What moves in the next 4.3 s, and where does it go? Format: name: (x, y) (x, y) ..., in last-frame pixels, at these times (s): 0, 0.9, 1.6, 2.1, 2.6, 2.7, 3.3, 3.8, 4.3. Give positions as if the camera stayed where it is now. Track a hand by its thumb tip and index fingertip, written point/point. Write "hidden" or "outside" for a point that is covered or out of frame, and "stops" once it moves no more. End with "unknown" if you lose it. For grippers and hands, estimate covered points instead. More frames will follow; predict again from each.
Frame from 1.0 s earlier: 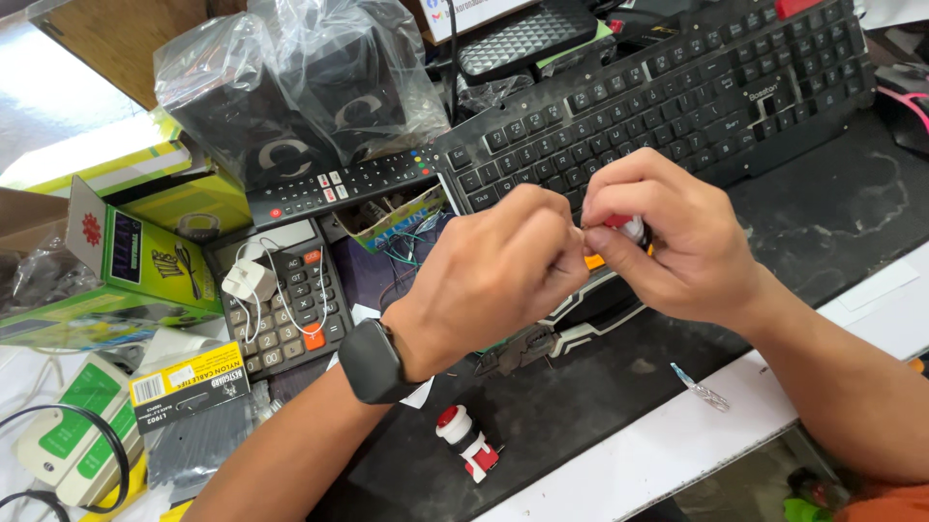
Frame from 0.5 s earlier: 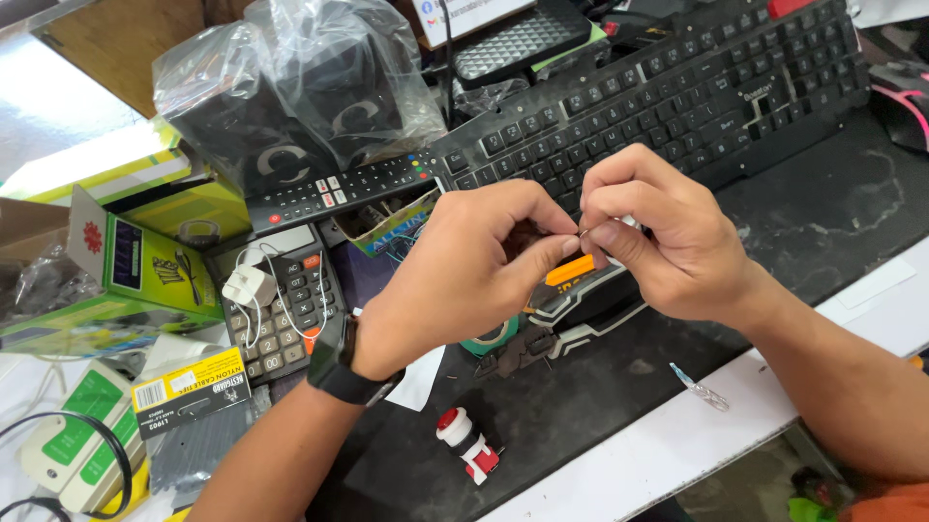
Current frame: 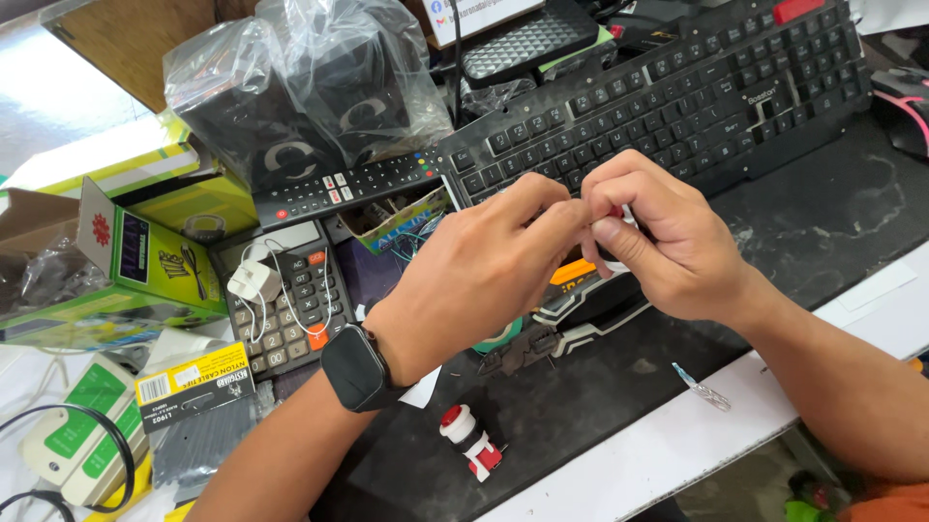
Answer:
thin copper-colored wire: (585, 229) (577, 226) (584, 220) (475, 388) (472, 385) (471, 386) (467, 386) stops
left hand: (558, 249)/(580, 219) (568, 216)/(556, 220) (556, 206)/(545, 184) (593, 226)/(589, 207) (575, 239)/(582, 239) (577, 241)/(579, 218) (579, 230)/(573, 220) (568, 240)/(559, 187) (557, 232)/(594, 181)
right hand: (598, 221)/(593, 223) (591, 230)/(602, 209) (611, 217)/(634, 200) (626, 222)/(627, 203) (610, 229)/(613, 219) (616, 220)/(616, 208) (602, 230)/(609, 212) (613, 212)/(627, 192) (587, 204)/(607, 169)

